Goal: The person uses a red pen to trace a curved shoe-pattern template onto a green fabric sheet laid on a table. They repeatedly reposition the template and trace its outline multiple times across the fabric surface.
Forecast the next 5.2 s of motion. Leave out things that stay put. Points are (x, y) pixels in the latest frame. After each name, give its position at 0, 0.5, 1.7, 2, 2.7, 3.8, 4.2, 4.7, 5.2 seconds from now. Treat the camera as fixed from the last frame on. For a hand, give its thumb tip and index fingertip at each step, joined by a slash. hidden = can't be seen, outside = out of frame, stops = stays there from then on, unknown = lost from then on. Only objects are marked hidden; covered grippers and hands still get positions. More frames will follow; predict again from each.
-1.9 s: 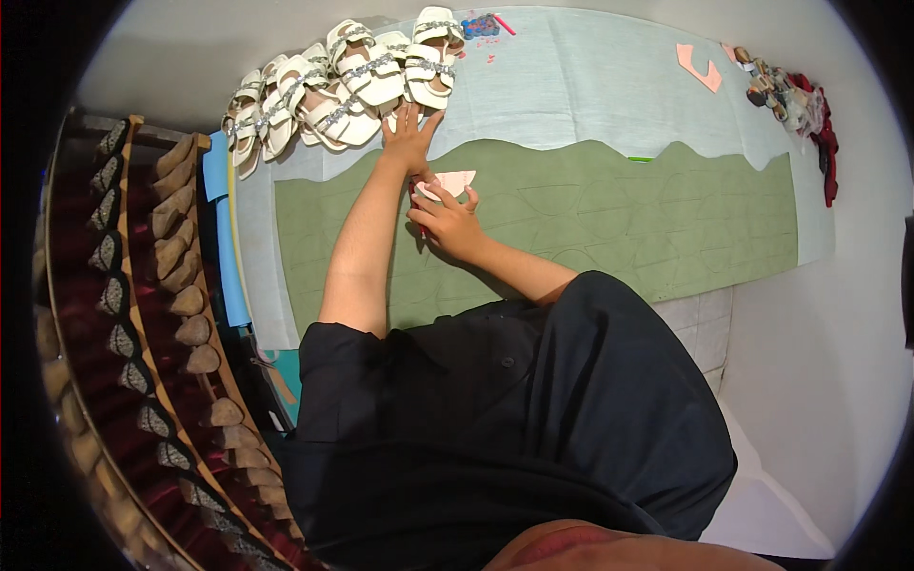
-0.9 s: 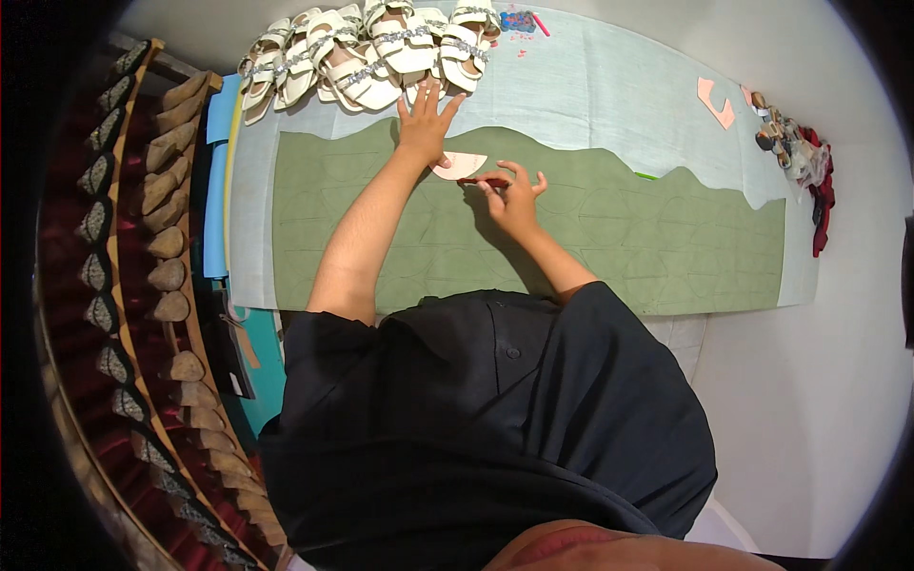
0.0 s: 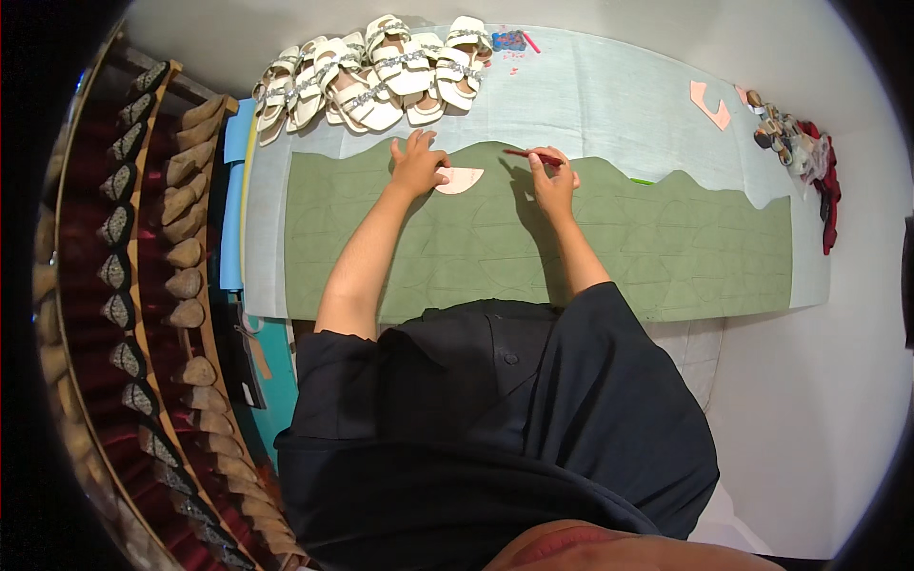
red pen: (533, 156) (560, 165) (553, 171) (554, 181) (550, 183) (499, 169) (520, 152) (569, 176) (519, 195)
pale half-moon pattern template: (458, 180) (515, 184) (510, 174) (514, 175) (512, 177) (505, 180) (503, 178) (515, 177) (519, 181)
left hand: (444, 184)/(444, 169) (503, 208)/(503, 177) (483, 191)/(482, 165) (492, 196)/(491, 172) (512, 212)/(508, 180) (527, 229)/(514, 186) (526, 225)/(512, 189) (509, 209)/(516, 187) (499, 179)/(524, 168)
right hand: (533, 155)/(529, 152) (544, 175)/(549, 163) (539, 182)/(542, 170) (545, 190)/(545, 181) (544, 192)/(542, 186) (494, 169)/(499, 171) (515, 152)/(518, 156) (563, 173)/(563, 176) (514, 195)/(517, 190)

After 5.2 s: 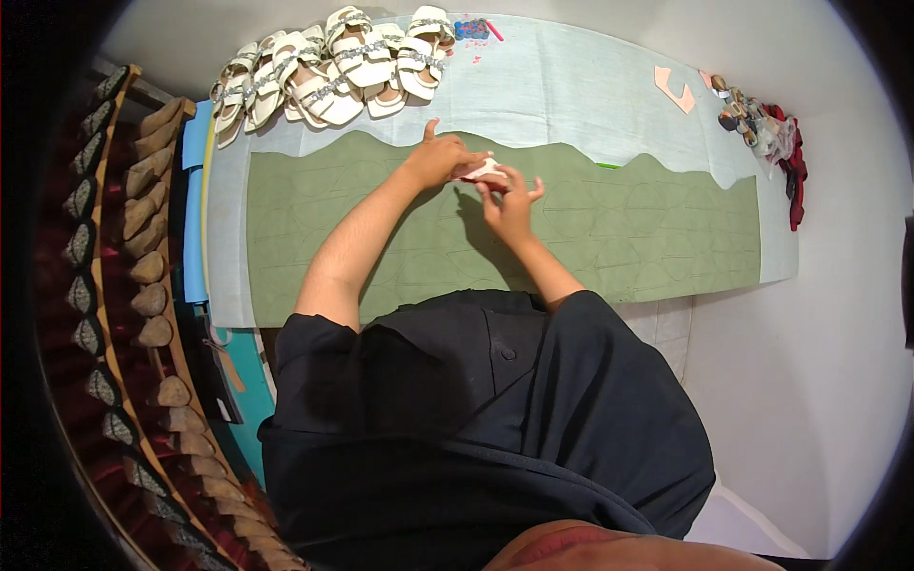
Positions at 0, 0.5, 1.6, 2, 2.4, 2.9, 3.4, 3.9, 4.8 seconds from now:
red pen: (486, 184) (465, 194) (579, 172) (576, 165) (548, 161) (535, 114) (544, 150) (540, 160) (541, 161)
pale half-moon pattern template: (484, 170) (479, 168) (479, 166) (524, 160) (526, 163) (535, 171) (523, 168) stops
left hand: (464, 169)/(489, 156) (453, 176)/(486, 129) (468, 179)/(466, 154) (505, 165)/(504, 155) (502, 168)/(499, 132) (491, 175)/(486, 144) (493, 174)/(489, 142) (494, 172)/(495, 142) (520, 198)/(525, 171)
right hand: (480, 184)/(483, 179) (456, 195)/(455, 189) (567, 167)/(568, 158) (561, 165)/(566, 158) (520, 169)/(539, 159) (523, 129)/(523, 121) (529, 185)/(534, 163) (541, 187)/(534, 165) (541, 183)/(531, 160)

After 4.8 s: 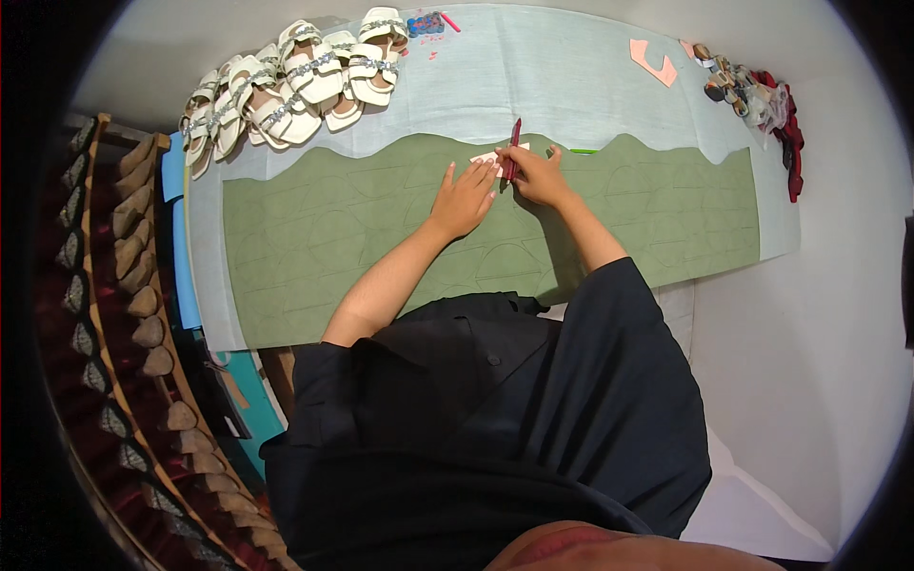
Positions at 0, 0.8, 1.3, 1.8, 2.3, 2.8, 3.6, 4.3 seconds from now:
red pen: (511, 153) (515, 149) (531, 126) (527, 152) (521, 154) (519, 139) (541, 139) (486, 202)
left hand: (491, 195)/(495, 166) (500, 202)/(499, 170) (502, 198)/(500, 174) (489, 201)/(495, 176) (478, 198)/(485, 172) (483, 198)/(486, 171) (481, 192)/(485, 171) (471, 162)/(478, 167)
right hand: (513, 177)/(500, 154) (514, 172)/(507, 152) (516, 129)/(513, 121) (507, 173)/(517, 151) (502, 173)/(512, 151) (518, 133)/(514, 136) (535, 133)/(537, 137) (480, 204)/(483, 201)

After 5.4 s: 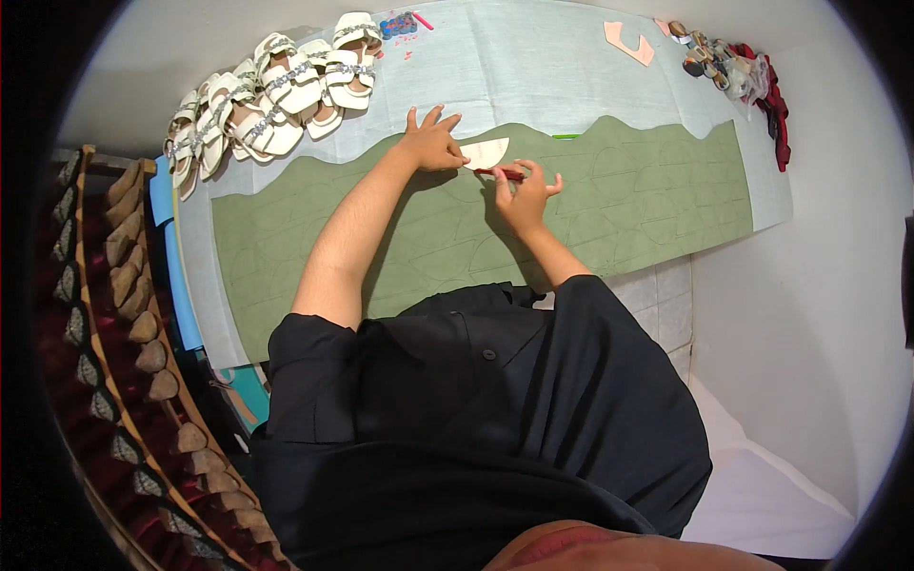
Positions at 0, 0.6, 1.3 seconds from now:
red pen: (500, 174) (534, 135) (582, 121)
right hand: (495, 171)/(497, 171) (528, 129)/(529, 133) (581, 115)/(576, 114)

